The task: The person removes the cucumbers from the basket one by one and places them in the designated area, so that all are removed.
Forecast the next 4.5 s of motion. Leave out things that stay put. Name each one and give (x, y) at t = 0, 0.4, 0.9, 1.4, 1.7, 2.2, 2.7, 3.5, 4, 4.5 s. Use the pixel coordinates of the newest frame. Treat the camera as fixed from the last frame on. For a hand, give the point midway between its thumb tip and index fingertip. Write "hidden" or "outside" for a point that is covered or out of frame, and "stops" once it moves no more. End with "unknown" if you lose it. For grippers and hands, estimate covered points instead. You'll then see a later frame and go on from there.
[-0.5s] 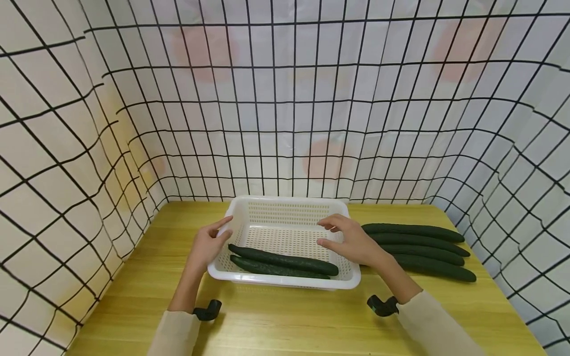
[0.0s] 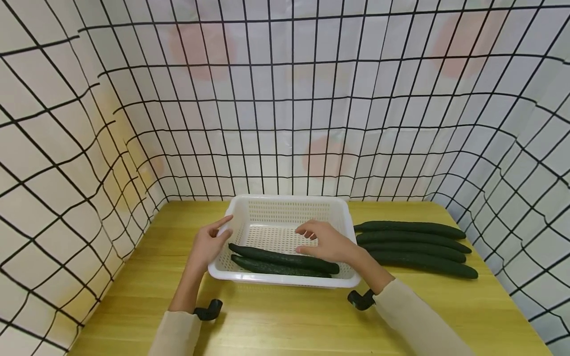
long dark green cucumber: (284, 259) (284, 259) (284, 259) (283, 253) (284, 251) (282, 241) (304, 229) (362, 233) (400, 242) (416, 258)
right hand: (300, 240) (297, 250) (302, 263) (301, 253) (297, 249) (295, 240) (320, 229) (379, 234) (416, 245) (435, 259)

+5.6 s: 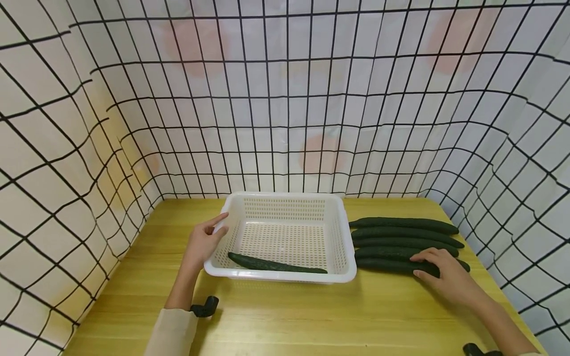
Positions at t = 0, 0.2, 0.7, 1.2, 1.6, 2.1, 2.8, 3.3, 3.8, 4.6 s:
shorter dark green cucumber: (276, 266) (276, 266) (276, 266) (276, 266) (276, 266) (276, 266) (276, 266) (279, 264) (278, 246) (307, 235)
right hand: (413, 266) (411, 261) (391, 239) (347, 224) (316, 229) (290, 242) (290, 270) (289, 265) (284, 247) (319, 235)

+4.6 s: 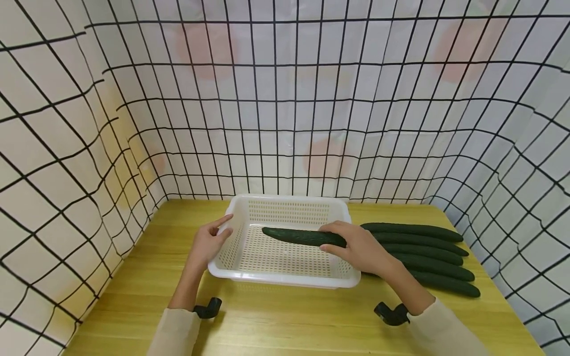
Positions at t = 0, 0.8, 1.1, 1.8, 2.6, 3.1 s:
shorter dark green cucumber: (312, 238) (370, 247) (390, 252) (410, 271) (407, 286) (407, 289)
right hand: (323, 239) (381, 246) (400, 253) (421, 272) (412, 288) (408, 288)

